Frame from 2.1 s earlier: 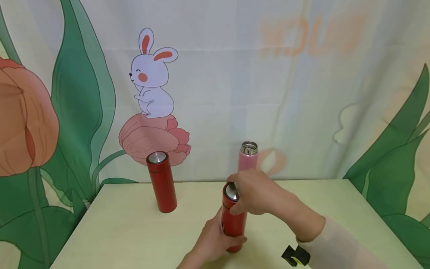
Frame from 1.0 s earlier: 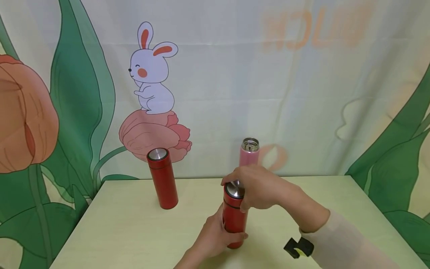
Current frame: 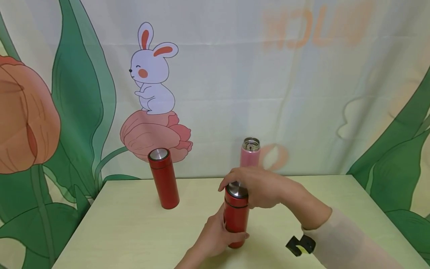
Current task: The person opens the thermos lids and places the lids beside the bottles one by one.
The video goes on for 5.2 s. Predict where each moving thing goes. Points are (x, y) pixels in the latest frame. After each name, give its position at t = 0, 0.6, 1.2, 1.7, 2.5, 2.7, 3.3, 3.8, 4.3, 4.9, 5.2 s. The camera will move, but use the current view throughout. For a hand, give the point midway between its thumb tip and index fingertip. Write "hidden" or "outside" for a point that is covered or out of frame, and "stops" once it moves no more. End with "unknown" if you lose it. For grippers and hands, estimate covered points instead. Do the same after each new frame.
right hand: (231, 189) (227, 184) (230, 192) (228, 189) (228, 188) (228, 189) (225, 182) (227, 190) (227, 189) (227, 187) (227, 185)

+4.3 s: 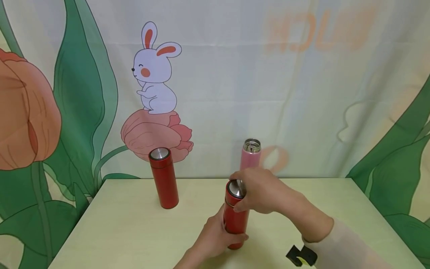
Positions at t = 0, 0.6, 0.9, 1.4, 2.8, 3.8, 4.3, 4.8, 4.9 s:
red thermos bottle: (236, 223) (236, 222) (236, 223) (236, 221) (236, 219) (236, 219) (235, 218) (224, 201) (221, 196)
red thermos lid with steel top: (236, 193) (236, 193) (237, 191) (241, 185) (262, 199) (260, 217) (262, 216) (259, 213) (257, 212)
left hand: (235, 209) (235, 210) (235, 209) (235, 208) (234, 208) (235, 211) (234, 213) (224, 196) (221, 192)
right hand: (227, 190) (227, 188) (227, 186) (228, 181) (248, 194) (246, 208) (249, 209) (245, 206) (244, 204)

